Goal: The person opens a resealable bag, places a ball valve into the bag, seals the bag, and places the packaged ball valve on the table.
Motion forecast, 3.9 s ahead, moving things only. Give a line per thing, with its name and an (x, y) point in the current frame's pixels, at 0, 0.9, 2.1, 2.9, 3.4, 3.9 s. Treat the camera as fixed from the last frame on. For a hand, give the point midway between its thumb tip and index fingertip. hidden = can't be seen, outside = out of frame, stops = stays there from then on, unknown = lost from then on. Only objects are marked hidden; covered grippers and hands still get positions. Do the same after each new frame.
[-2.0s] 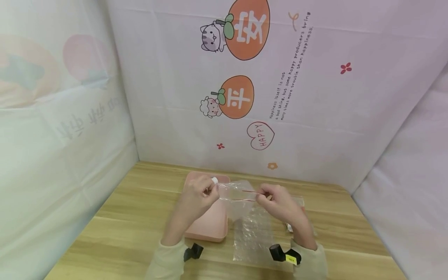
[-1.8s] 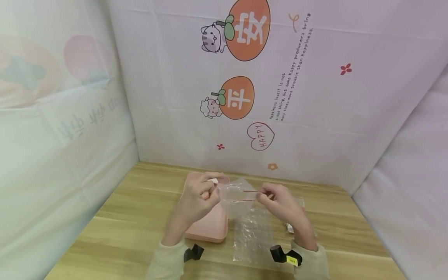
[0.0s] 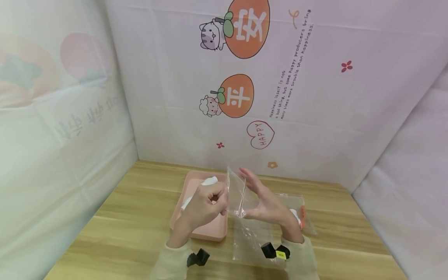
left hand: (228, 201) (227, 205) (219, 198) (207, 215) (204, 215) (202, 217)

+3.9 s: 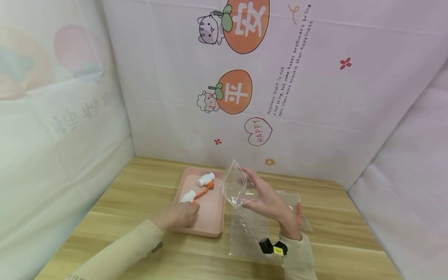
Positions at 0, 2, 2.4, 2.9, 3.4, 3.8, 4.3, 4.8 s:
white ball valve with orange handle: (188, 201) (208, 203) (213, 188) (220, 182) (217, 168) (223, 171) (233, 175) (247, 179)
left hand: (199, 214) (206, 200) (212, 179) (215, 167) (212, 152) (220, 156) (232, 163) (238, 167)

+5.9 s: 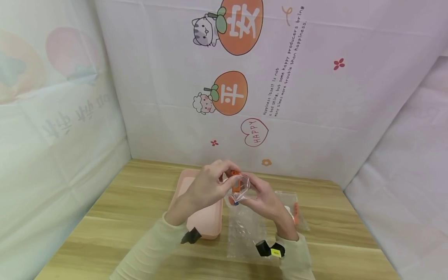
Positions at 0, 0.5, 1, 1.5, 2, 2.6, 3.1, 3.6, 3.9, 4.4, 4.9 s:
clear resealable plastic bag: (239, 194) (239, 196) (242, 204) (239, 204) (237, 206) (237, 207) (231, 208) (225, 202) (220, 199) (217, 203) (224, 212)
white ball valve with orange handle: (236, 191) (235, 194) (241, 211) (241, 210) (240, 214) (239, 215) (229, 219) (221, 214) (213, 211) (208, 215) (221, 224)
left hand: (245, 177) (243, 177) (244, 181) (229, 174) (224, 181) (234, 191) (229, 189) (217, 182) (208, 179) (215, 183) (228, 192)
right hand: (240, 187) (238, 187) (243, 185) (244, 185) (245, 189) (246, 190) (244, 190) (248, 190) (249, 196) (247, 194) (239, 197)

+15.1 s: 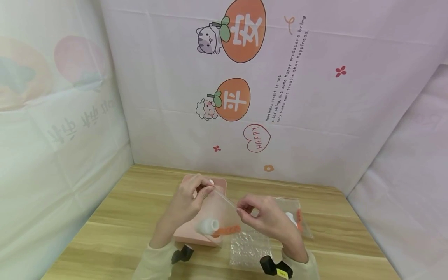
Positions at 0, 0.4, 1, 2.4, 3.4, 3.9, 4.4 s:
clear resealable plastic bag: (219, 215) (218, 214) (218, 214) (218, 214) (221, 215) (246, 223) (258, 230)
white ball valve with orange handle: (214, 228) (212, 227) (213, 227) (209, 226) (212, 226) (238, 231) (254, 237)
left hand: (217, 189) (215, 188) (214, 188) (205, 184) (208, 185) (228, 198) (245, 207)
right hand: (242, 213) (244, 213) (247, 214) (251, 215) (258, 211) (280, 206) (294, 211)

